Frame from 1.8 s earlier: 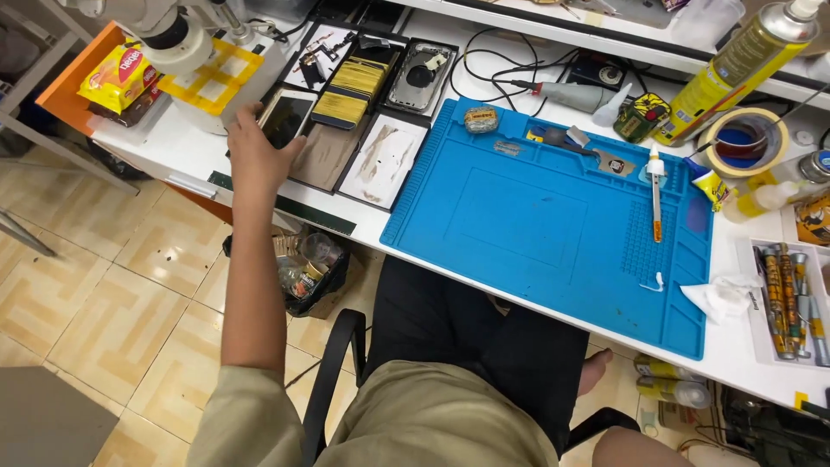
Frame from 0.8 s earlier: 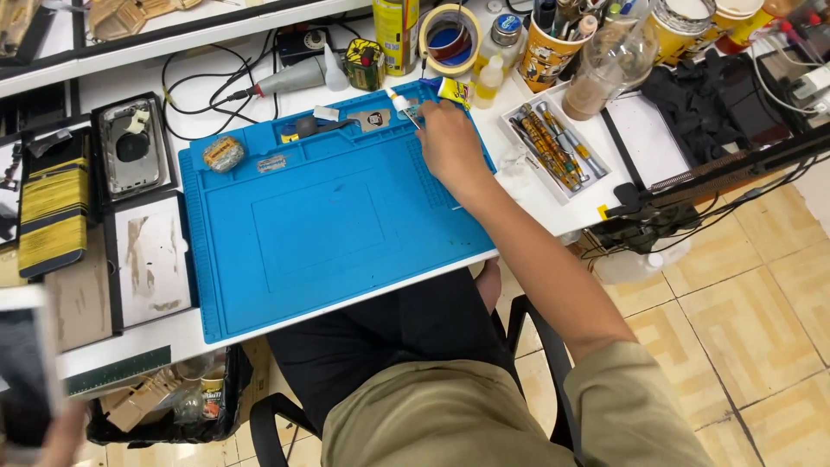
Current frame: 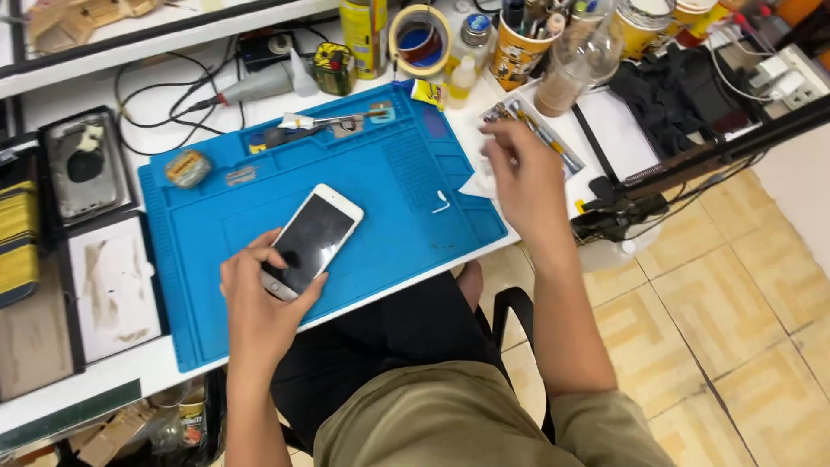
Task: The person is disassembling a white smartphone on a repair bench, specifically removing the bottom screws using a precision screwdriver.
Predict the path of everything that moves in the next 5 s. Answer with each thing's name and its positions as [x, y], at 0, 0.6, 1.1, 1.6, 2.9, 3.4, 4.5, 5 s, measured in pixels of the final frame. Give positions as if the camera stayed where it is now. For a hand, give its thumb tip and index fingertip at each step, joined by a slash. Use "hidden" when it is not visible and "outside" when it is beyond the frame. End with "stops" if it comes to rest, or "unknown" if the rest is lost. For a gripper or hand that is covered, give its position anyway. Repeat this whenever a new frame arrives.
white smartphone: [310, 241] [292, 238] stops
crumpled white tissue: [480, 179] [504, 177] [539, 176] [499, 191] [439, 176] [331, 102] [308, 26] [274, 11]
left hand: [320, 278]/[282, 268] [311, 269]/[269, 270] [455, 220]/[450, 192] [440, 279]/[442, 278] [226, 415]/[223, 397] [311, 130]/[305, 109] [281, 134]/[258, 88] [254, 122]/[242, 101]
right hand: [473, 144]/[464, 127] [502, 179]/[503, 178] [550, 174]/[544, 174] [485, 187]/[487, 182] [424, 185]/[419, 166] [299, 124]/[294, 99] [270, 28]/[277, 16] unknown

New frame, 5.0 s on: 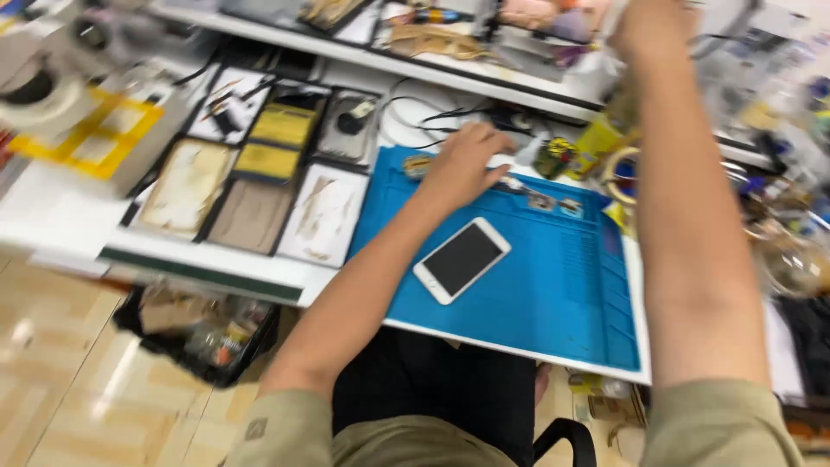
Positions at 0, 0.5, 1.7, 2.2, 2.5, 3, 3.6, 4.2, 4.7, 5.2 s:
white smartphone: [462, 259] [462, 259] [462, 259] [473, 276] [470, 255] [475, 279] [484, 293] stops
crumpled white tissue: [597, 110] [582, 88] hidden hidden hidden hidden hidden hidden hidden hidden
left hand: [507, 167]/[511, 150] [504, 163]/[504, 139] [458, 281]/[445, 243] [517, 303]/[509, 259] [523, 250]/[503, 212] [533, 291]/[517, 271] [547, 306]/[536, 293] stops

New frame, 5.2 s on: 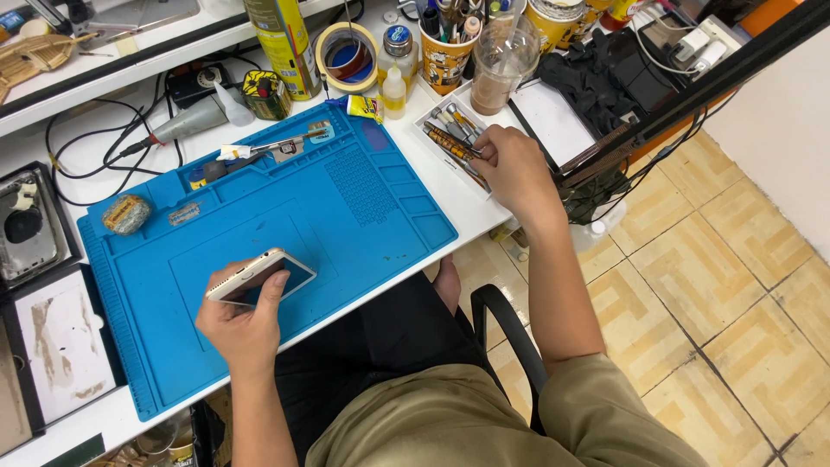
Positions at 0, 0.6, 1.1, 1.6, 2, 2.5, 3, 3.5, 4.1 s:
right hand: [482, 155]/[481, 142] [504, 142]/[497, 132] [487, 133]/[470, 129] [481, 121]/[469, 117] [492, 130]/[477, 128] [447, 138]/[460, 126] [464, 53]/[467, 56] outside/[483, 13] [505, 164]/[504, 149]

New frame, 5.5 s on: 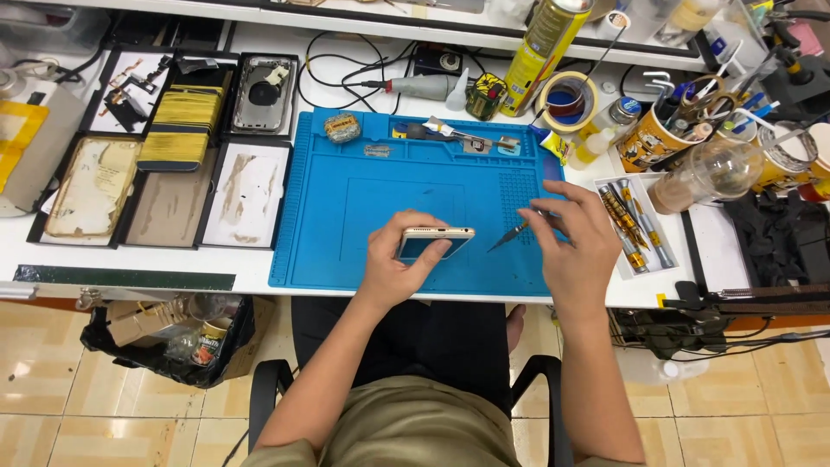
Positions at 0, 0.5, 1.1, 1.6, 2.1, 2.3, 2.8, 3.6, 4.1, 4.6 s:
white smartphone: [436, 239] [430, 269] [418, 274] [419, 269] [413, 259] [414, 255] [418, 265] [433, 263] [419, 261] [419, 258]
grey and orange precision screwdriver: [524, 226] [522, 221] [482, 229] [473, 229] [437, 250] [440, 244] [444, 263] [440, 260] [435, 259] [443, 248]
left hand: [447, 235]/[439, 227] [441, 270]/[433, 260] [436, 279]/[427, 266] [437, 274]/[429, 260] [431, 263]/[426, 255] [432, 262]/[426, 250] [433, 271]/[429, 265] [433, 267]/[429, 260] [433, 268]/[430, 256] [432, 265]/[427, 253]
right hand: [523, 211]/[530, 196] [495, 235]/[554, 185] [449, 242]/[504, 201] [444, 244]/[493, 208] [422, 265]/[448, 232] [426, 253]/[454, 219] [423, 268]/[449, 235] [418, 272]/[435, 226] [430, 272]/[433, 237] [432, 263]/[455, 219]

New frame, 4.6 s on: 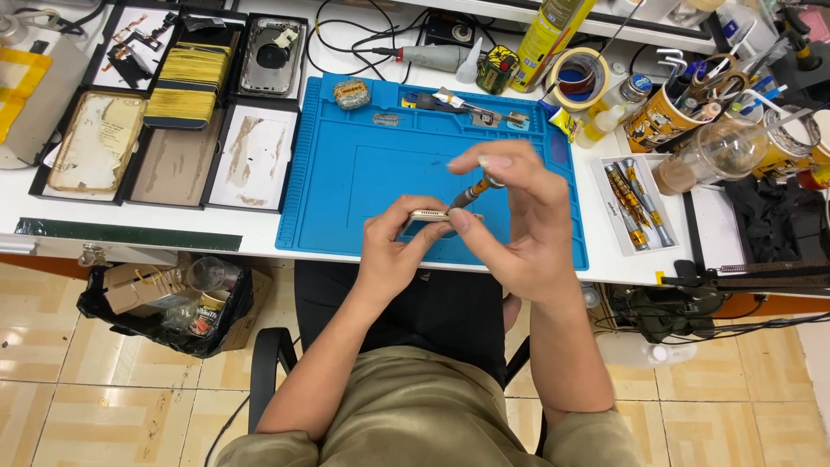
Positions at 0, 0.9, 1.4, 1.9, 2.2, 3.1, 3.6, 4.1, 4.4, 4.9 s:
white smartphone: [437, 215] [438, 217] [444, 216] [448, 225] [448, 230] [450, 233] [448, 232] [443, 230] [444, 229] [433, 226]
grey and orange precision screwdriver: [472, 192] [489, 180] [527, 162] [654, 172] [598, 194] [596, 205] [625, 200] [522, 174] [521, 176] [461, 220]
left hand: [449, 223]/[446, 210] [449, 228]/[447, 203] [450, 225]/[448, 211] [458, 231]/[453, 220] [459, 233]/[453, 226] [460, 235]/[454, 229] [455, 237]/[449, 226] stops
right hand: [457, 210]/[489, 158] [464, 207]/[516, 146] [492, 180]/[575, 111] [613, 161]/[688, 132] [573, 182]/[577, 165] [577, 194]/[570, 191] [602, 191]/[633, 166] [502, 183]/[566, 129] [498, 186]/[560, 132] [447, 229]/[468, 207]

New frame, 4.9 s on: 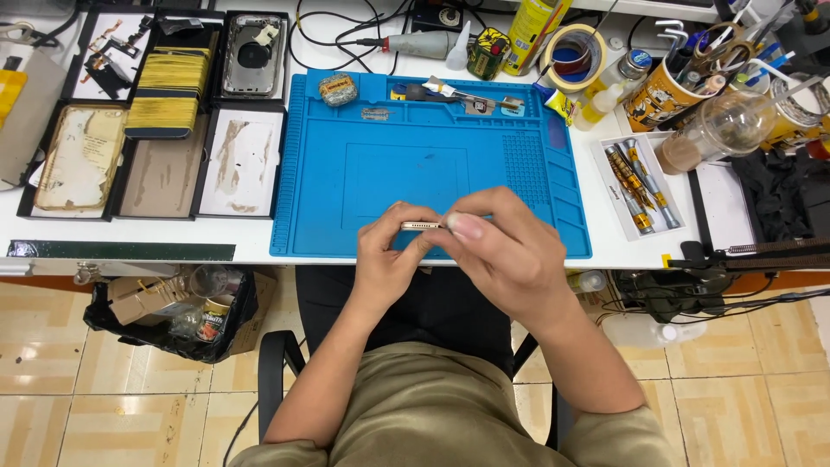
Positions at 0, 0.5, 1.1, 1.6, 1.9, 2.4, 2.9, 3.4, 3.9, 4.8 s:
grey and orange precision screwdriver: [450, 222] [466, 217] [466, 215] [470, 210] [471, 212] [478, 213] [484, 208] [483, 206] [486, 201] [525, 214]
right hand: [437, 231]/[455, 209] [454, 229]/[480, 197] [442, 232]/[463, 199] [444, 224]/[468, 189] [445, 226]/[469, 196] [451, 228]/[479, 196] [460, 224]/[502, 179] [462, 227]/[510, 168] [460, 227]/[522, 154] [509, 207]/[494, 187]

